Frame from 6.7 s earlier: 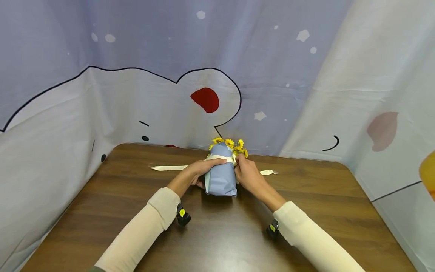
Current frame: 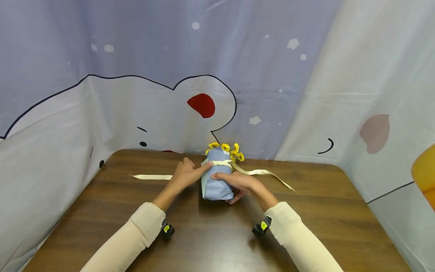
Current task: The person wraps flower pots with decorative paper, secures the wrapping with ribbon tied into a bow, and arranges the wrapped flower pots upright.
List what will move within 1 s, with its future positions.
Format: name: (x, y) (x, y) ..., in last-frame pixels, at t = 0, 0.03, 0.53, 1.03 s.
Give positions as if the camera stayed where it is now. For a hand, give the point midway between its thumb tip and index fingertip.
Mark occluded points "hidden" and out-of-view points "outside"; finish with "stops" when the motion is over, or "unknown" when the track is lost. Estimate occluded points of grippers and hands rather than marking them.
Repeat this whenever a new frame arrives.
left hand: (205, 167) (205, 169) (218, 175) (216, 174)
right hand: (216, 181) (216, 181) (217, 181) (234, 161)

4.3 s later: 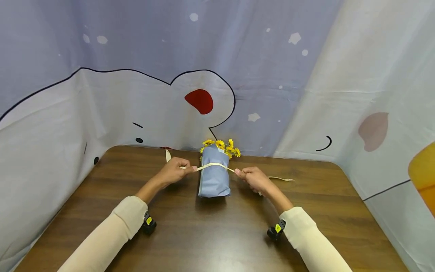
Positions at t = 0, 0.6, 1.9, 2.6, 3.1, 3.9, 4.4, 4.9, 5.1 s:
left hand: (191, 171) (194, 170) (197, 166) (198, 158) (211, 154) (215, 160) stops
right hand: (240, 175) (237, 177) (221, 164) (221, 165) (221, 165) (239, 164) (264, 169) (224, 137) unknown

